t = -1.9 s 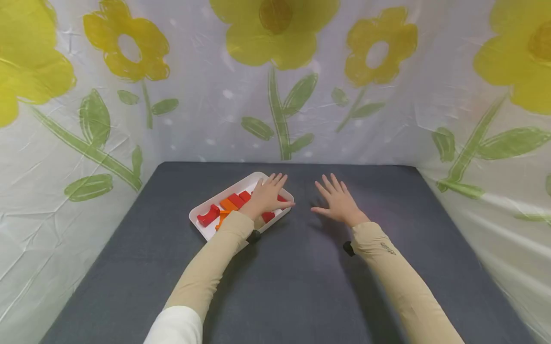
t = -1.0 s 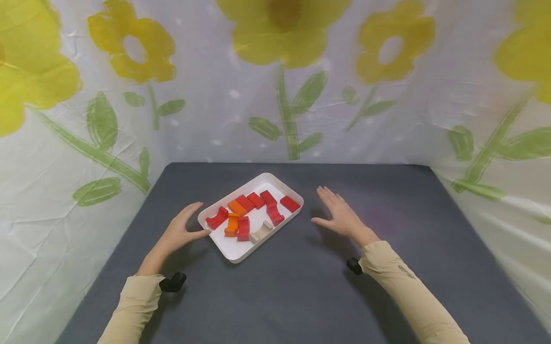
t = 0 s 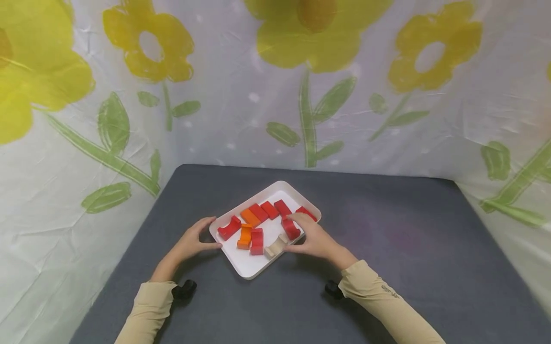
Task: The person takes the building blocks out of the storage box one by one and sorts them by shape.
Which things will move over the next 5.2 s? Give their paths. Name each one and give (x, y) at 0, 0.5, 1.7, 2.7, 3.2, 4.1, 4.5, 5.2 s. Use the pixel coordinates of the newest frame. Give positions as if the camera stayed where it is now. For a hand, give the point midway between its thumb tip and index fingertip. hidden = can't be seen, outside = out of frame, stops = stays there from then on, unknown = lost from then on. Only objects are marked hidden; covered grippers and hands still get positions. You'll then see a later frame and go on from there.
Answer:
red arch block: (257, 241) (257, 241) (258, 243) (264, 235) (282, 229) (331, 225) (340, 230) (337, 232)
right hand: (281, 233) (262, 234) (255, 242) (261, 236) (279, 228) (327, 225) (337, 230) (333, 230)

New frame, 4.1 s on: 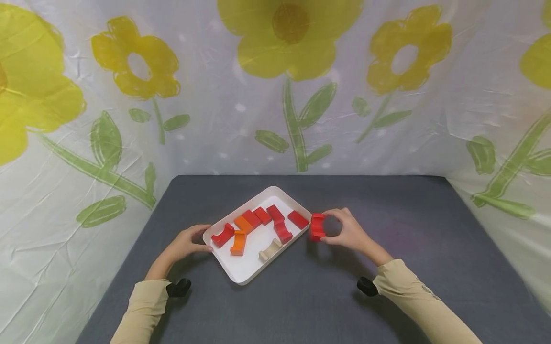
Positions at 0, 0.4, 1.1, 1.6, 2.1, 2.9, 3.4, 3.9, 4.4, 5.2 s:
red arch block: (318, 226) (328, 231) (325, 233) (323, 235) stops
orange arch block: (238, 243) (238, 243) (238, 243) (238, 243) (238, 243) (238, 243) (238, 243) (238, 244) (242, 232) (316, 211)
right hand: (316, 227) (327, 231) (324, 232) (323, 235) (322, 228) (249, 214) (230, 233) (234, 244) (240, 233) (313, 211)

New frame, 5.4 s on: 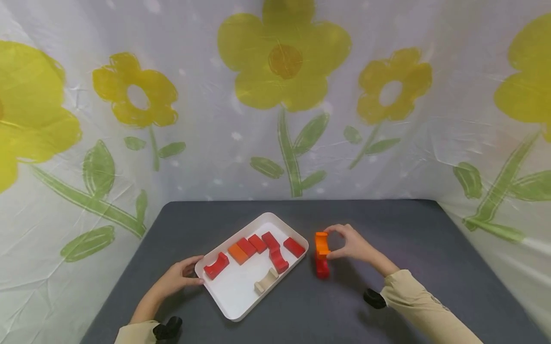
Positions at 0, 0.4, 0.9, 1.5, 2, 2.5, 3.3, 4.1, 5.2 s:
orange arch block: (322, 245) (331, 256) (334, 261) stops
right hand: (319, 244) (329, 254) (331, 260) (329, 262) (328, 256) (313, 240) (277, 248) (271, 257) (276, 250)

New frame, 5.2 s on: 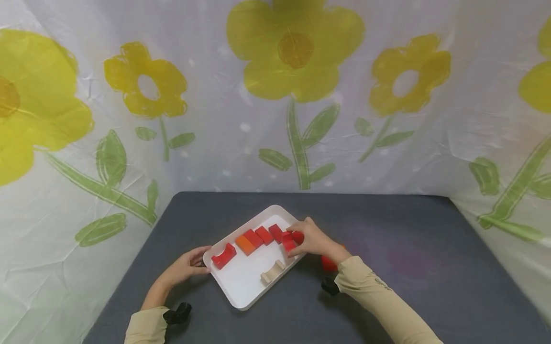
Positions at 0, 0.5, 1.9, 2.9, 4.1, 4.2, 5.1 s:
red arch block: (289, 245) (294, 237) (335, 237) (351, 251) (350, 256) stops
right hand: (282, 242) (287, 236) (329, 235) (345, 248) (343, 253) (343, 253) (288, 237)

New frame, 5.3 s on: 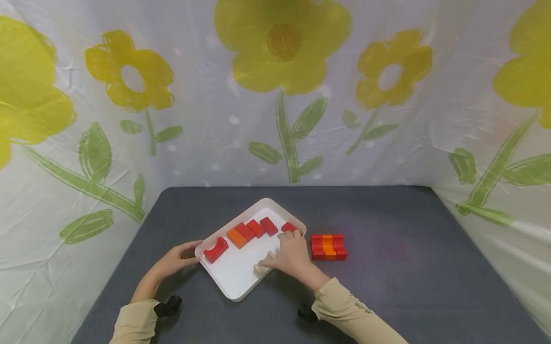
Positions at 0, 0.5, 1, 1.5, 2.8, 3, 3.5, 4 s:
natural wood arch block: (262, 267) (258, 269) (254, 273) (254, 267) (302, 237) (319, 234) (345, 240) (352, 245)
right hand: (265, 249) (257, 262) (250, 270) (250, 266) (299, 236) (315, 233) (341, 238) (348, 243)

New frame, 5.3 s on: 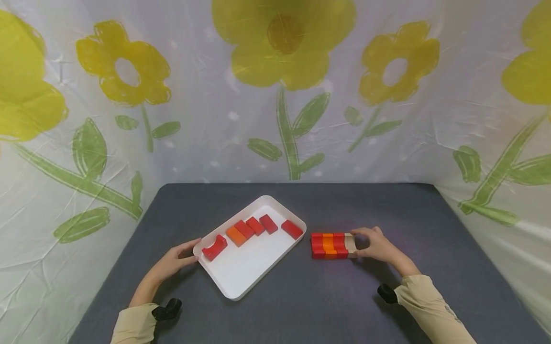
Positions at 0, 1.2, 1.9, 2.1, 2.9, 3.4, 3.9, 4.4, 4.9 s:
red arch block: (214, 247) (214, 247) (214, 247) (214, 247) (213, 249) (215, 247) (220, 238) (247, 216) (320, 216)
right hand: (347, 243) (303, 217) (234, 219) (221, 227) (207, 247) (210, 248) (215, 238) (243, 215) (315, 216)

